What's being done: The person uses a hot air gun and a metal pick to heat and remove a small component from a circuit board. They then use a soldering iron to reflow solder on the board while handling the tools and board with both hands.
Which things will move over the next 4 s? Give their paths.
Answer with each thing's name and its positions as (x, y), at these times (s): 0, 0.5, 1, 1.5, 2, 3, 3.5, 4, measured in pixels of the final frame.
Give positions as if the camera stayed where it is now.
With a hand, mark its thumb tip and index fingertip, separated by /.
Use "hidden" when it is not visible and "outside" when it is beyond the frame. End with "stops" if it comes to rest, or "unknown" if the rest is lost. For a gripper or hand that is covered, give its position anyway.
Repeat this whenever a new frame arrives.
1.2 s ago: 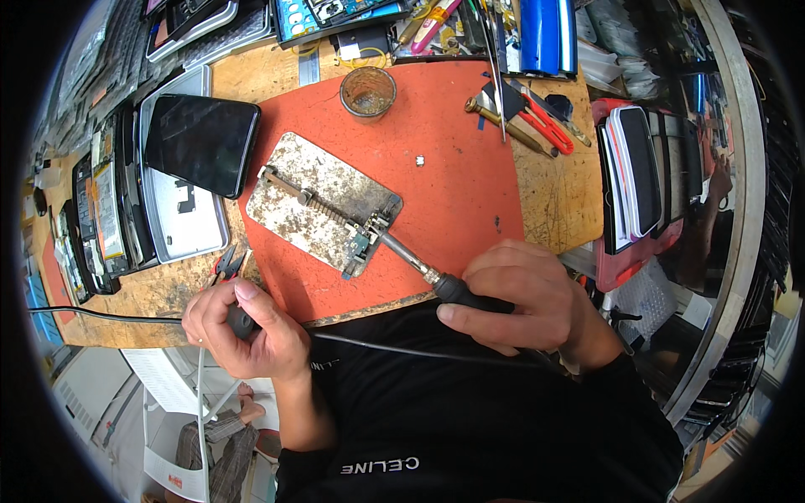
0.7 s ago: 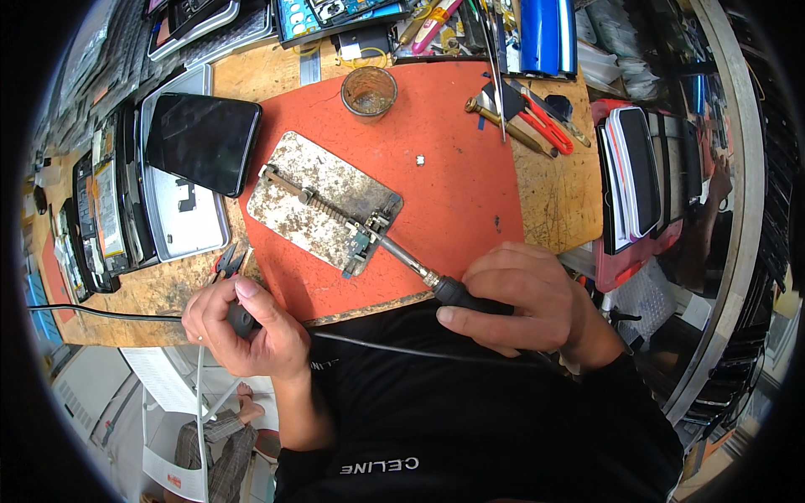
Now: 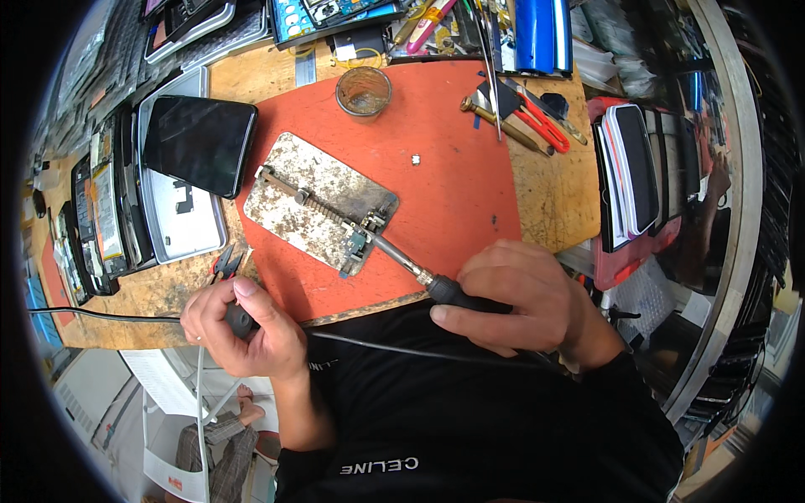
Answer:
black-handled soldering iron: (443, 289) (446, 291) (455, 297) (462, 279) (458, 278) stops
right hand: (465, 321)/(438, 312) (466, 322)/(439, 312) (470, 327)/(448, 315) (480, 295)/(471, 270) (477, 291)/(469, 266) (469, 300)/(468, 275) stops

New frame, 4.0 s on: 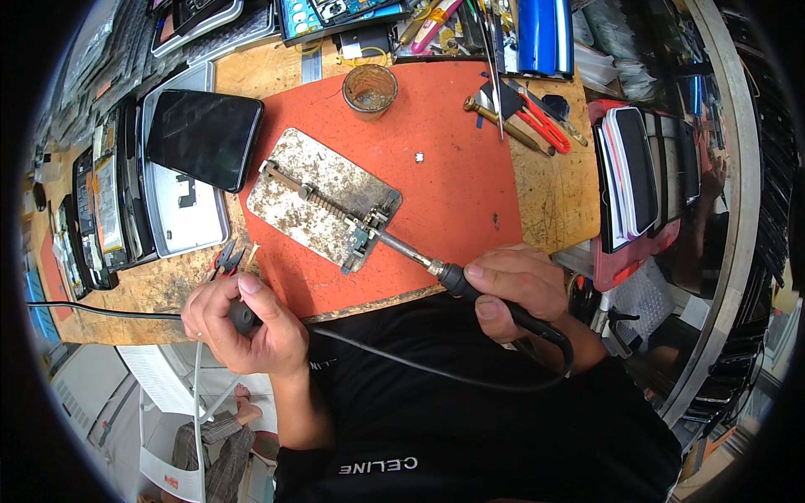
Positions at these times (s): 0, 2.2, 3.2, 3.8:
metal pick with round dark handle: (243, 313) (244, 311) (290, 319) (297, 307)
left hand: (242, 271)/(241, 278) (243, 269)/(242, 276) (294, 273)/(290, 287) (308, 263)/(304, 271)
right hand: (469, 300)/(468, 274) (473, 298)/(468, 266) (461, 300)/(465, 276) (458, 308)/(448, 287)

